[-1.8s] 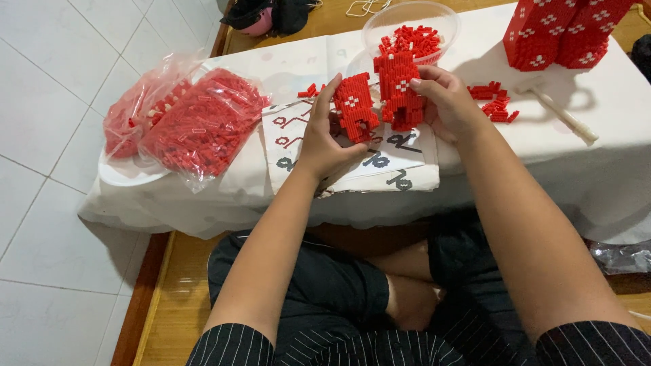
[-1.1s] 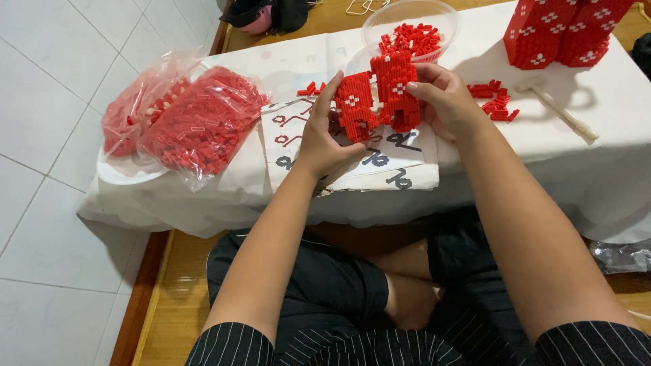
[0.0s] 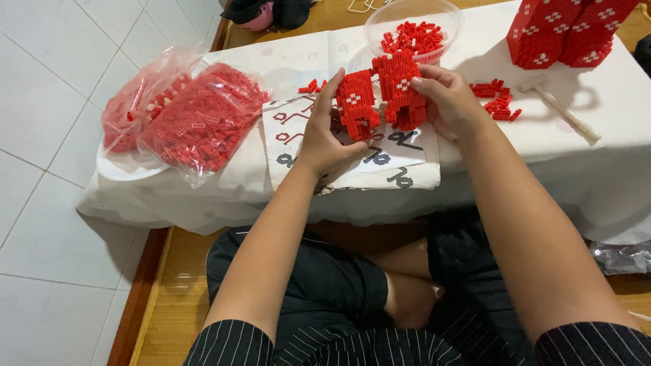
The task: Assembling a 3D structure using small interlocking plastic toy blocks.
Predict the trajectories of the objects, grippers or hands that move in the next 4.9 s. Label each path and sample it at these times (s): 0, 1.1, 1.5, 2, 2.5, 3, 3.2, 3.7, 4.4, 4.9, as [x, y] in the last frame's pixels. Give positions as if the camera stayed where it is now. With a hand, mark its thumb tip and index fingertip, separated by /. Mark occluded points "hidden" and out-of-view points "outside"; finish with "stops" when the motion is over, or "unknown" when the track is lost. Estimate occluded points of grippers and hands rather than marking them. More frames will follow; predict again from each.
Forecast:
shorter red block assembly with white flower: [358, 104] [359, 104] [359, 103] [359, 104] [359, 104] [359, 105] [359, 105] [359, 104] [353, 101] [338, 95]
left hand: [369, 141]/[345, 73] [346, 127]/[345, 74] [347, 124]/[344, 74] [346, 123]/[344, 74] [347, 124]/[345, 74] [347, 125]/[345, 75] [347, 126]/[345, 75] [352, 128]/[344, 74] [349, 120]/[336, 74] [321, 99]/[319, 68]

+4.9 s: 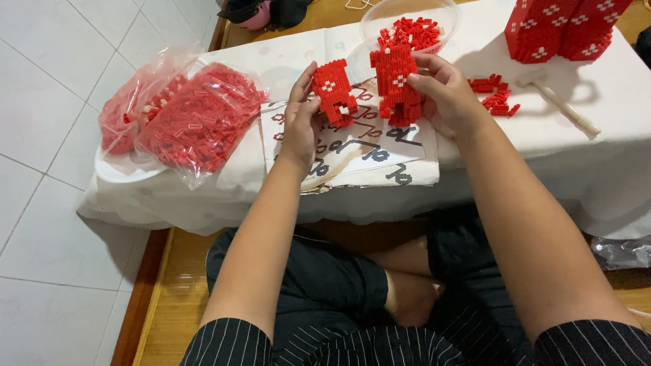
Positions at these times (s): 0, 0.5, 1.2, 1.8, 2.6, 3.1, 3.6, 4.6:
taller red block assembly with white flower: [397, 85] [397, 86] [405, 83] [314, 160] [290, 178] [292, 174] [302, 169] [322, 178]
small red block chunk: hidden hidden hidden hidden [360, 215] [449, 114] [443, 112] [443, 112]
left hand: [317, 97]/[315, 65] [325, 95]/[309, 59] [338, 80]/[316, 73] [317, 161]/[297, 128] [300, 192]/[286, 148] [292, 176]/[290, 142] [300, 165]/[299, 146] [321, 175]/[318, 154]
right hand: [410, 78]/[408, 59] [410, 78]/[407, 62] [419, 71]/[413, 66] [374, 183]/[375, 155] [359, 218]/[360, 188] [432, 123]/[449, 97] [360, 178]/[372, 152] [339, 191]/[348, 179]

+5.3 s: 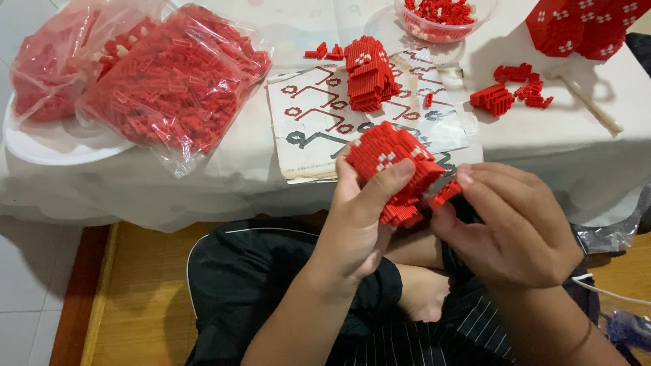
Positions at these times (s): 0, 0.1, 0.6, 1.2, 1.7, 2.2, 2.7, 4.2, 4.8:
shorter red block assembly with white flower: [369, 73] [369, 73] [369, 73] [369, 73] [369, 73] [369, 73] [369, 73] [368, 72] [348, 59]
taller red block assembly with white flower: [394, 170] [385, 167] [369, 156] [367, 154] [329, 139] [321, 134] [378, 143] [548, 56] [416, 46]
thin red block strip: [448, 192] [457, 187] [496, 149] [500, 146] [459, 98] [457, 100] stops
left hand: [403, 163]/[379, 137] [396, 160]/[372, 144] [378, 150]/[354, 134] [351, 143]/[344, 104] [313, 125]/[288, 101] [306, 120]/[290, 107] [374, 136]/[354, 104] [359, 59]/[355, 33] [345, 53]/[325, 22]
right hand: [438, 200]/[460, 181] [448, 191]/[474, 171] [504, 155]/[508, 137] [504, 142]/[499, 136] [447, 101]/[459, 90] [448, 107]/[458, 85] [433, 178]/[410, 124] [570, 57]/[504, 68] [424, 48]/[413, 45]

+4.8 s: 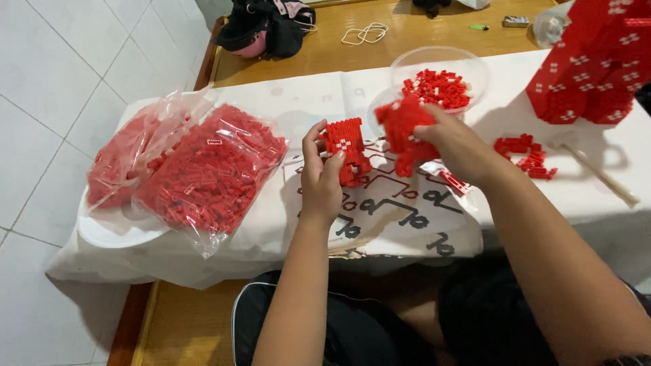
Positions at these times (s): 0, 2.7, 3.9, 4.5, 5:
shorter red block assembly with white flower: [347, 150] [360, 160] [363, 149] stops
taller red block assembly with white flower: [409, 134] [398, 166] [407, 146] [434, 152] [451, 165]
left hand: [341, 152]/[326, 123] [361, 156]/[346, 129] [362, 149]/[349, 122] [359, 149]/[340, 120] [364, 147]/[347, 119]
right hand: [418, 134]/[410, 128] [627, 266]/[645, 288] [414, 160]/[419, 129] [433, 164]/[442, 132] [444, 134]/[442, 111]

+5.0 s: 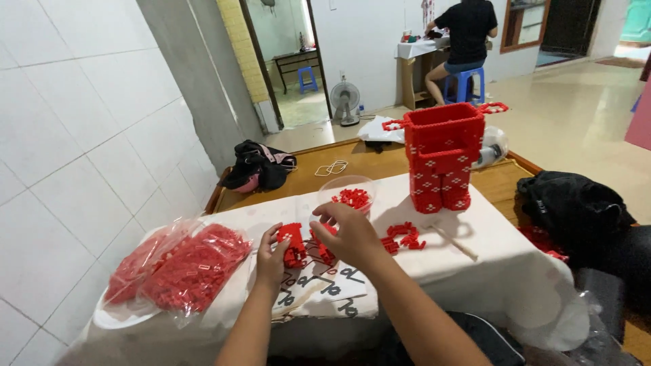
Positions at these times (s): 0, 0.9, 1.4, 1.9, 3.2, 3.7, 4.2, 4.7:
taller red block assembly with white flower: [324, 242] [322, 233] [321, 231] [321, 231] [324, 232] [324, 232] [325, 235] [316, 231]
right hand: [313, 224]/[315, 213] [317, 233]/[318, 234] [316, 240]/[321, 240] [320, 244]/[323, 236] [334, 257]/[323, 222] [332, 260]/[325, 223] [332, 260]/[323, 225] [320, 252]/[323, 249]

